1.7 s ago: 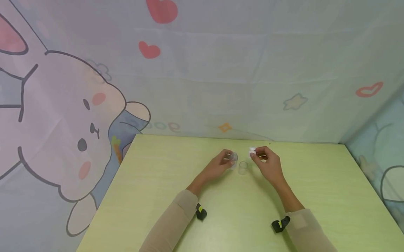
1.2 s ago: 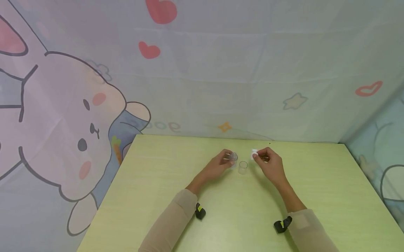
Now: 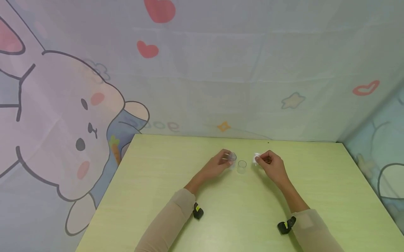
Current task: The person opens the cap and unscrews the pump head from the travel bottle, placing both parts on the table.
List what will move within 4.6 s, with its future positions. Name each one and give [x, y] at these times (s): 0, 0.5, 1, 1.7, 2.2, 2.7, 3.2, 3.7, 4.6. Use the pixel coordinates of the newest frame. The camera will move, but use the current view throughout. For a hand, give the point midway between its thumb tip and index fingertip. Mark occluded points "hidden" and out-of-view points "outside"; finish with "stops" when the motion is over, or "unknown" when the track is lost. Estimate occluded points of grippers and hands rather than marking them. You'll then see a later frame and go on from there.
white pump head: [256, 157] [254, 159] [253, 162] [252, 166] stops
right hand: [253, 156] [251, 158] [250, 160] [250, 164] [249, 165] [248, 165] [248, 165] [249, 164] [249, 161]

